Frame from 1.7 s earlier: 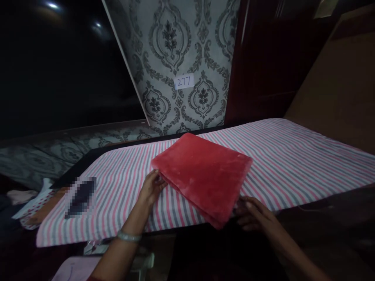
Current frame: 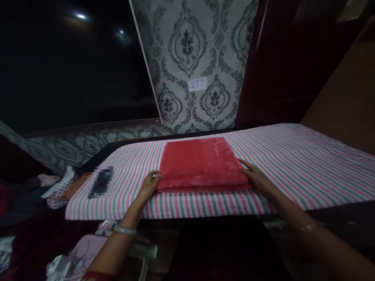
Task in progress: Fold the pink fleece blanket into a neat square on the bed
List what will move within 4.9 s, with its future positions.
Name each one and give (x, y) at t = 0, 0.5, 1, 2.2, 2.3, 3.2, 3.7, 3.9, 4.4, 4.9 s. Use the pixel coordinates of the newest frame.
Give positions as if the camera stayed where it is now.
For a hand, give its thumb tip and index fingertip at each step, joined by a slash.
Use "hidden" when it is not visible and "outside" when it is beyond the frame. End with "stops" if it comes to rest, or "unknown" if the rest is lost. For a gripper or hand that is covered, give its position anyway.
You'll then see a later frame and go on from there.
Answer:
left hand: (165, 177)/(159, 175) (192, 139)/(189, 132) (188, 149)/(182, 145) (185, 177)/(182, 163) (185, 178)/(182, 163) (197, 195)/(200, 179) (183, 146)/(182, 140) (184, 143)/(180, 140) (180, 149)/(176, 148) (194, 160)/(186, 149)
right hand: (237, 171)/(235, 161) (207, 136)/(208, 129) (206, 148)/(207, 144) (212, 173)/(210, 161) (212, 173)/(211, 161) (213, 191)/(206, 176) (212, 140)/(210, 133) (206, 142)/(206, 139) (207, 148)/(207, 149) unknown

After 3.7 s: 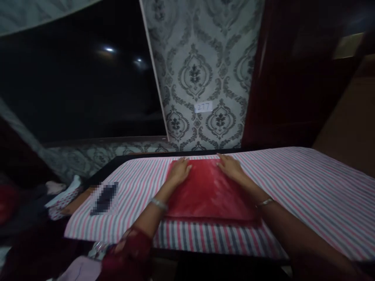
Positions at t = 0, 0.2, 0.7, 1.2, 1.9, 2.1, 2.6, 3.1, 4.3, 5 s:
pink fleece blanket: (207, 187) (207, 187) (207, 187) (207, 187) (207, 187) (207, 187) (207, 187) (207, 187) (207, 187) (206, 175)
left hand: (189, 167)/(189, 160) (190, 162)/(187, 158) (186, 168)/(182, 166) (199, 182)/(192, 169) (201, 202)/(198, 186) (185, 201)/(181, 188) (172, 193)/(172, 185) (187, 163)/(183, 158) (207, 213)/(208, 194) (161, 181)/(166, 169)
right hand: (219, 162)/(217, 155) (212, 162)/(213, 159) (214, 169)/(214, 169) unknown

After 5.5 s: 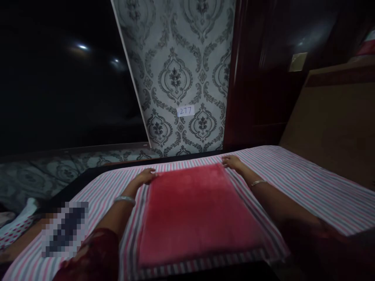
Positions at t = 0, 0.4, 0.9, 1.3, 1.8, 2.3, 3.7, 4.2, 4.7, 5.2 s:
pink fleece blanket: (195, 208) (195, 207) (195, 207) (195, 207) (195, 207) (195, 207) (195, 207) (195, 207) (194, 211) (196, 164)
left hand: (160, 170)/(156, 167) (187, 185)/(185, 175) (179, 184)/(175, 175) (167, 183)/(163, 176) (196, 218)/(193, 199) (165, 219)/(165, 204) (178, 180)/(175, 175) (164, 176)/(159, 177) (164, 175)/(160, 178) (139, 164)/(134, 155)
right hand: (217, 156)/(217, 157) (196, 179)/(195, 173) (199, 178)/(199, 171) (209, 176)/(209, 169) (199, 211)/(196, 197) (220, 207)/(216, 193) (197, 177)/(197, 171) (209, 170)/(210, 170) (214, 170)/(215, 173) (238, 151)/(238, 141)

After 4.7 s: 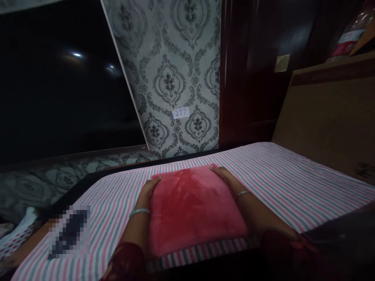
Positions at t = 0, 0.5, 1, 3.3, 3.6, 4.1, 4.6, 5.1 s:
pink fleece blanket: (190, 206) (184, 158) (192, 197) (190, 197) (190, 199) (187, 186) (306, 142) hidden
left hand: (162, 174)/(159, 178) (138, 164)/(133, 156) (162, 206)/(161, 191) (155, 201)/(151, 199) (159, 198)/(160, 199) unknown
right hand: (210, 168)/(212, 170) (228, 148)/(228, 138) (222, 193)/(216, 179) (225, 191)/(226, 181) (222, 186)/(224, 181) (225, 174)/(223, 158) unknown

